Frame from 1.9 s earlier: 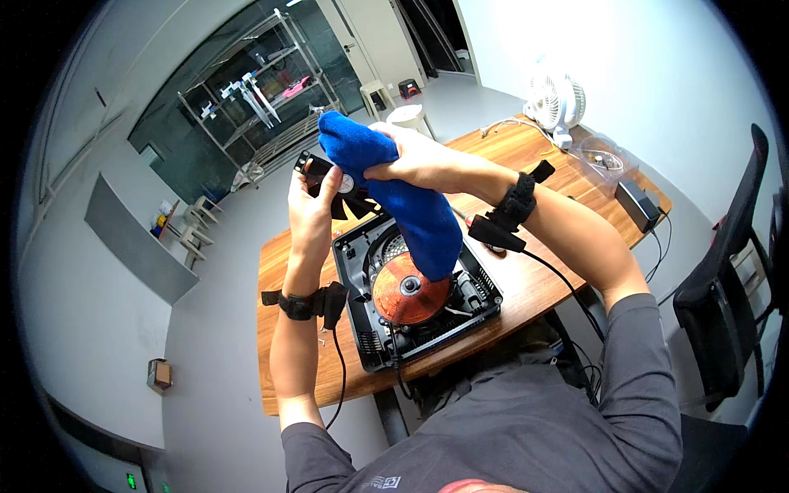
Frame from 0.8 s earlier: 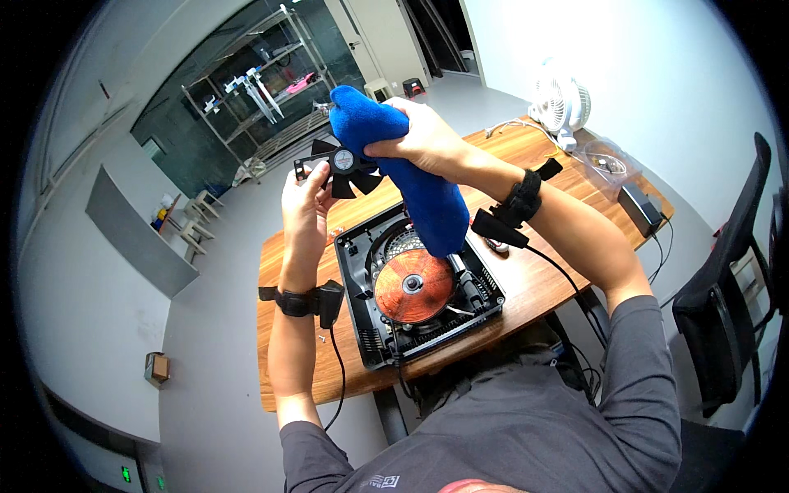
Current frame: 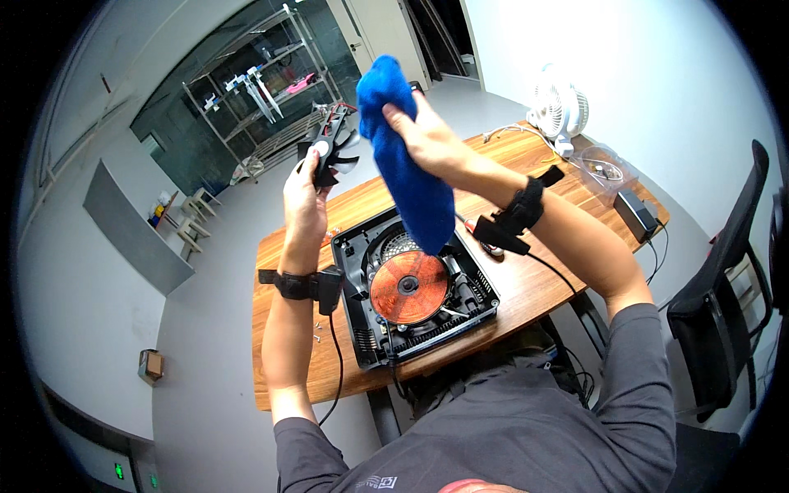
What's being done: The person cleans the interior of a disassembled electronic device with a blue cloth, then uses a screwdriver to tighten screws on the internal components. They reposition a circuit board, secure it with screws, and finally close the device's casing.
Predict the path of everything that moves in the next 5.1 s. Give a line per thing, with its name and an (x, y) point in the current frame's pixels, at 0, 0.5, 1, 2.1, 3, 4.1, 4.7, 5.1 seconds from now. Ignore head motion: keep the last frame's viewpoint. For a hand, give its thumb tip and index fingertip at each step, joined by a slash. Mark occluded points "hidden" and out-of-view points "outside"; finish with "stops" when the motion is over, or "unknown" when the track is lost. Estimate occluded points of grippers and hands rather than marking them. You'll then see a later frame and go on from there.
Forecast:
blue cloth: (403, 160) (389, 186) (427, 167) (492, 195) stops
black cooling fan with wire: (325, 149) (341, 163) (323, 169) (360, 190) (370, 209) (408, 240) stops
left hand: (310, 151)/(322, 149) (341, 161)/(341, 163) (311, 168)/(315, 166) (359, 191)/(360, 187) (356, 228)/(352, 212) (383, 258)/(382, 248) (367, 260)/(380, 245) (375, 261)/(380, 246)
right hand: (383, 108)/(386, 103) (357, 155)/(359, 140) (399, 124)/(400, 111) (385, 202)/(390, 167) (389, 208)/(373, 199) (429, 242)/(419, 229) stops

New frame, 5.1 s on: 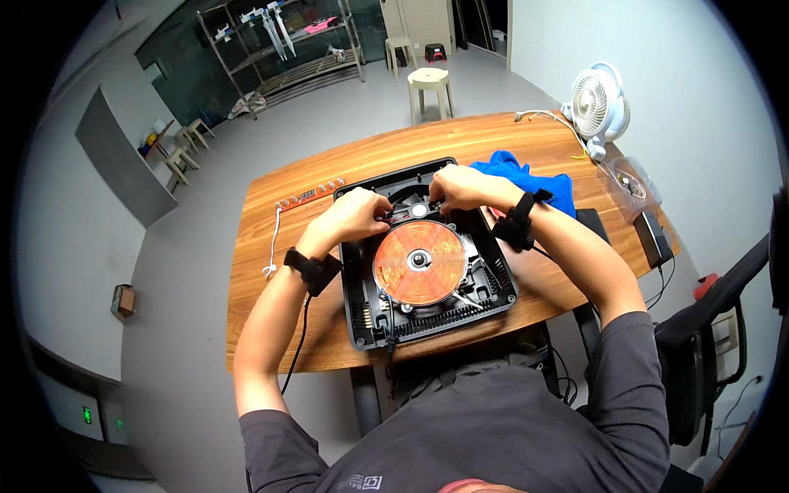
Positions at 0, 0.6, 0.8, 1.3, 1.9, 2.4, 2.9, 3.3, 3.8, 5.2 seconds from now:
left hand: (380, 225)/(387, 209) (382, 226)/(384, 215) (382, 225)/(385, 214) (382, 227)/(385, 214) (382, 227)/(384, 213) (382, 226)/(385, 214) (365, 227)/(365, 221) (360, 236)/(369, 230) (355, 255)/(371, 234) (362, 263)/(354, 255)
right hand: (446, 213)/(436, 200) (447, 193)/(437, 190) (459, 197)/(449, 191) (457, 207)/(450, 197) stops

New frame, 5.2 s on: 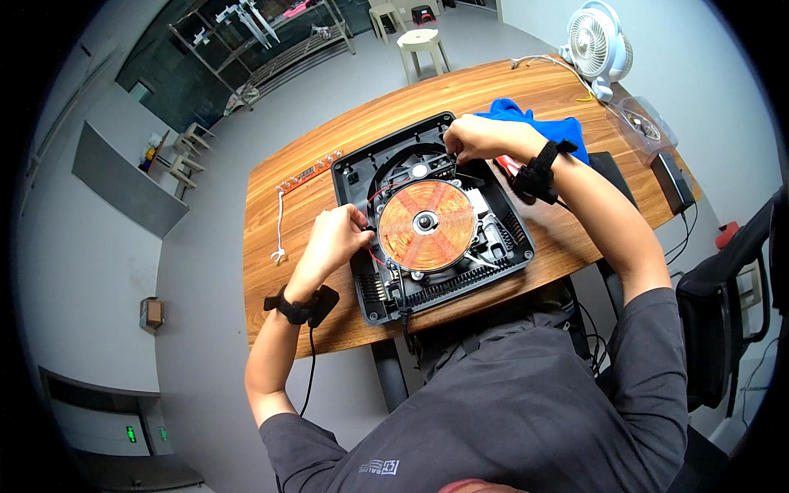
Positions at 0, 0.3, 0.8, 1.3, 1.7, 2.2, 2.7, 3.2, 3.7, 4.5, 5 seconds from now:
left hand: (369, 234)/(359, 227) (372, 236)/(357, 220) (367, 233)/(356, 218) (367, 235)/(357, 224) (366, 232)/(364, 223) (376, 253)/(376, 243) (392, 288)/(394, 275) (379, 261)/(372, 256) (382, 255)/(374, 251) (389, 257)/(385, 251) (391, 258)/(384, 253)

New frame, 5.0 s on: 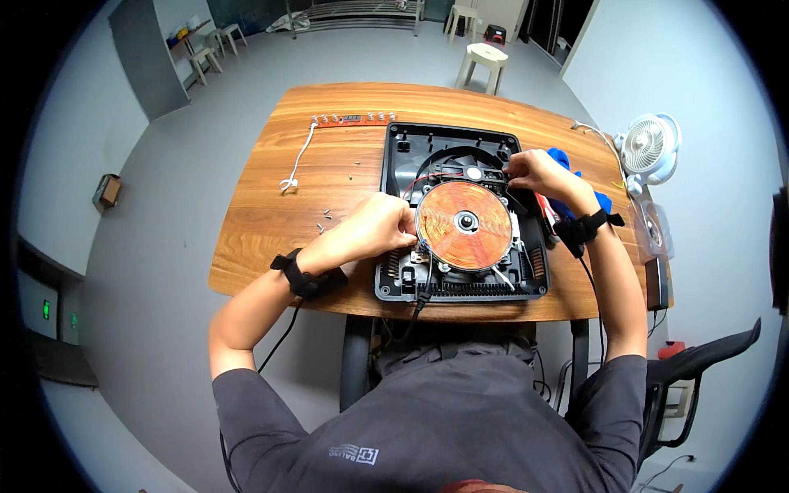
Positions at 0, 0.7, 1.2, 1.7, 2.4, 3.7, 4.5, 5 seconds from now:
red-handled screwdriver: (547, 214) (547, 214) (547, 214) (547, 214) (547, 214) (531, 163) stops
small screw: (350, 179) (350, 179) (350, 179) (350, 181) (381, 155) (453, 137) (463, 145) (466, 146)
left hand: (411, 239)/(405, 232) (409, 239)/(403, 231) (342, 173)/(347, 167) (344, 180)/(347, 176) (374, 153)/(375, 151) (440, 140)/(443, 137) (451, 140)/(454, 139) (455, 141)/(456, 144)
right hand: (513, 186)/(509, 173) (509, 186)/(508, 175) (507, 185)/(504, 175) (504, 186)/(502, 175) (532, 177)/(536, 168) (535, 179)/(527, 157) stops

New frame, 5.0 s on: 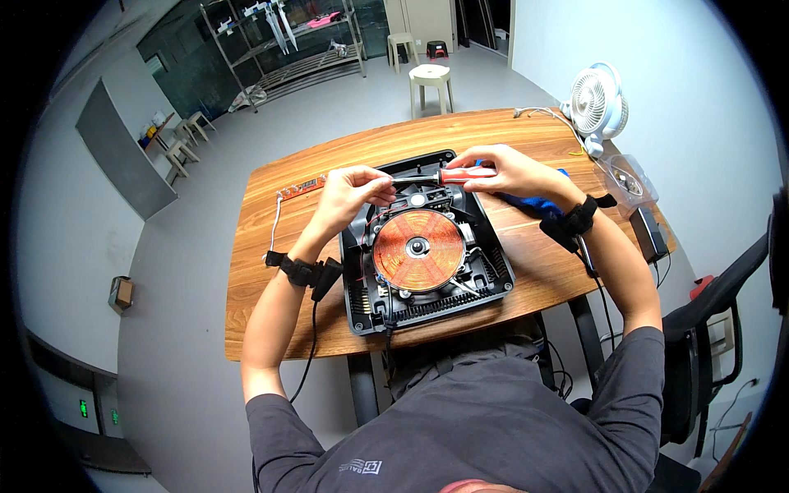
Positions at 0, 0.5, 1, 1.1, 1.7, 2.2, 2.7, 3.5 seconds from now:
red-handled screwdriver: (452, 176) (471, 130) (470, 134) (464, 137) (458, 145) (451, 150) stops
small screw: (393, 181) (408, 147) (444, 180) (442, 181) (446, 188) (446, 191) hidden hidden
left hand: (386, 180)/(390, 181) (395, 187)/(396, 171) (404, 210)/(401, 198) (408, 210)/(401, 199) (404, 210)/(401, 201) stops
right hand: (467, 190)/(453, 169) (483, 131)/(489, 118) (472, 125)/(480, 104) (465, 129)/(473, 106) (451, 138)/(460, 110) (443, 143)/(449, 114) (422, 135)/(441, 118) (420, 120)/(441, 121)

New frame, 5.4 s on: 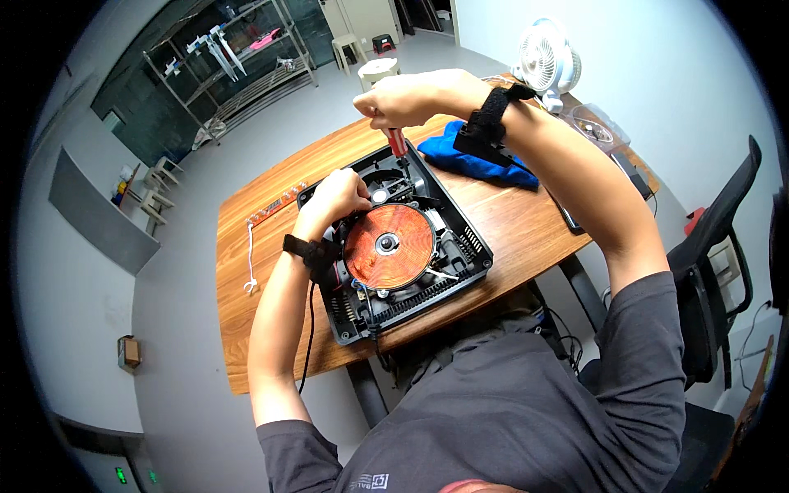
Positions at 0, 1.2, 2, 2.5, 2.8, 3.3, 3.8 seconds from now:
right hand: (373, 128)/(378, 117) (373, 117)/(393, 110) (385, 118)/(396, 108) (378, 119)/(393, 115) (386, 121)/(392, 107) (392, 124)/(400, 107) (377, 119)/(412, 122)

